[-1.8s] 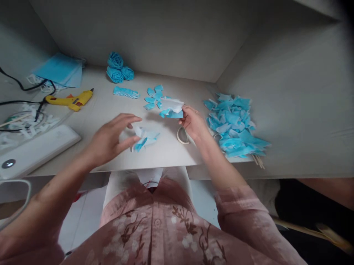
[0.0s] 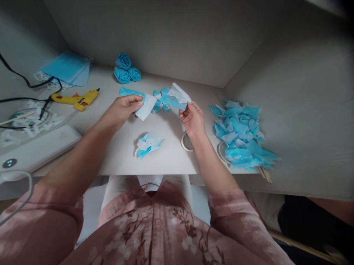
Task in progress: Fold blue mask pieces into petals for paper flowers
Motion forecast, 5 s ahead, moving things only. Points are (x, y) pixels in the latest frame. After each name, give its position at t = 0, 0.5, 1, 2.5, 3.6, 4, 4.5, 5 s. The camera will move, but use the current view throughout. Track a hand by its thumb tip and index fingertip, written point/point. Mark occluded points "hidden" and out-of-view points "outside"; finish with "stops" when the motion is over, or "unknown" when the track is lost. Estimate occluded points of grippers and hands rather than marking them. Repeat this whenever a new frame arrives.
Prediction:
blue and white mask piece: (177, 98) (170, 103) (155, 114) (153, 111) (157, 117) stops
small white and blue mask scrap: (145, 107) (143, 132) hidden hidden hidden hidden hidden hidden
left hand: (146, 104)/(143, 102) (153, 113)/(150, 119) (150, 111)/(148, 115) (153, 108)/(154, 110) (151, 112)/(153, 112) (151, 117)/(156, 118) (161, 120)/(159, 115) (158, 117)/(155, 119)
right hand: (185, 99)/(188, 106) (180, 103)/(182, 107) (167, 106)/(165, 115) (156, 121)/(157, 108) (166, 114)/(165, 114) (165, 110)/(162, 111) (162, 114)/(160, 117) (155, 110)/(156, 111)

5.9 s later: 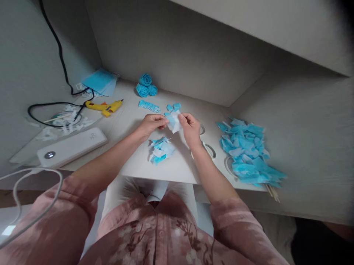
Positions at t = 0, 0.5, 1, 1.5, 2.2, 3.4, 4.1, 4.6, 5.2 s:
blue and white mask piece: (173, 121) (175, 120) (173, 122) (174, 120) (173, 122) (170, 121) (169, 122) (166, 118) (166, 116)
left hand: (171, 121)/(166, 125) (169, 110)/(168, 122) (173, 122)/(165, 125) (170, 122)/(167, 123) (168, 110)/(168, 112) (165, 118)/(168, 116) (164, 109)/(169, 109) (164, 113)/(161, 115) (163, 111)/(159, 114)
right hand: (179, 114)/(177, 119) (181, 113)/(179, 118) (178, 115)/(175, 120) (181, 113)/(178, 118) (179, 116)/(176, 120) (175, 117)/(175, 116) (175, 117)/(173, 119) stops

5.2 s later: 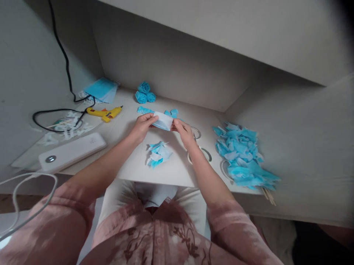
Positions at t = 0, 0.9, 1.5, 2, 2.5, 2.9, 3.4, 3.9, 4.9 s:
blue and white mask piece: (163, 121) (167, 119) (162, 121) (170, 128) (167, 129) (163, 118) (164, 120) (164, 119) (167, 120)
left hand: (160, 117)/(157, 120) (165, 124)/(165, 113) (159, 120)/(159, 116) (165, 130)/(168, 119) unknown
right hand: (175, 120)/(168, 122) (171, 123)/(171, 121) (175, 119)/(169, 116) (172, 122)/(171, 124) (169, 123)/(167, 123) (172, 125)/(170, 117) (171, 124)/(171, 125) (174, 121)/(173, 113) (170, 122)/(177, 107)

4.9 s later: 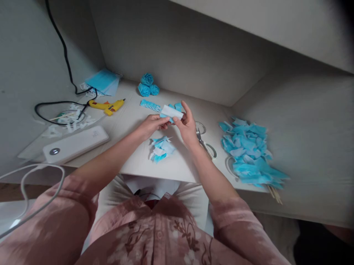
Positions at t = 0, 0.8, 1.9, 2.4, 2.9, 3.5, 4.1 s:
blue and white mask piece: (171, 113) (166, 116) (169, 116) (172, 112) (170, 116) (172, 119) (171, 124)
right hand: (175, 116)/(182, 100) (170, 127)/(167, 113) (172, 120)/(173, 112) (175, 117)/(178, 102) (170, 121)/(174, 105) (173, 118)/(170, 111) (173, 121)/(171, 119)

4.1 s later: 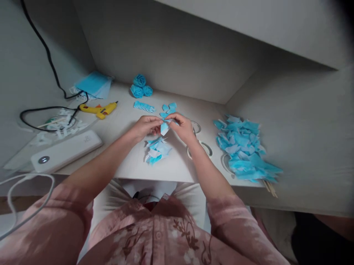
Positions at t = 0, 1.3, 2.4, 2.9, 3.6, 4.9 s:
blue and white mask piece: (165, 125) (165, 123) (164, 121) stops
left hand: (167, 123)/(162, 126) (167, 121)/(163, 124) (161, 117)/(159, 120) (162, 118)/(160, 119) (165, 121)/(161, 122) (165, 121)/(160, 122)
right hand: (167, 121)/(165, 120) (171, 122)/(165, 122) (163, 122)/(165, 124) (166, 118)/(169, 123) (166, 118)/(168, 121) (189, 127)/(187, 122)

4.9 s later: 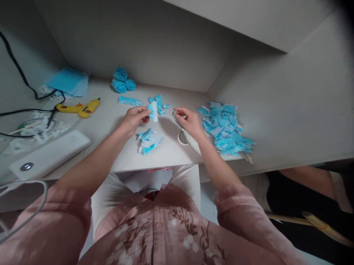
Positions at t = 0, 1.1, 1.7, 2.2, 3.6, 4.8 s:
right hand: (176, 116)/(173, 111) (155, 111)/(160, 116) (156, 114)/(160, 117) (156, 112)/(158, 115) (155, 114)/(156, 116) (154, 115)/(153, 112)

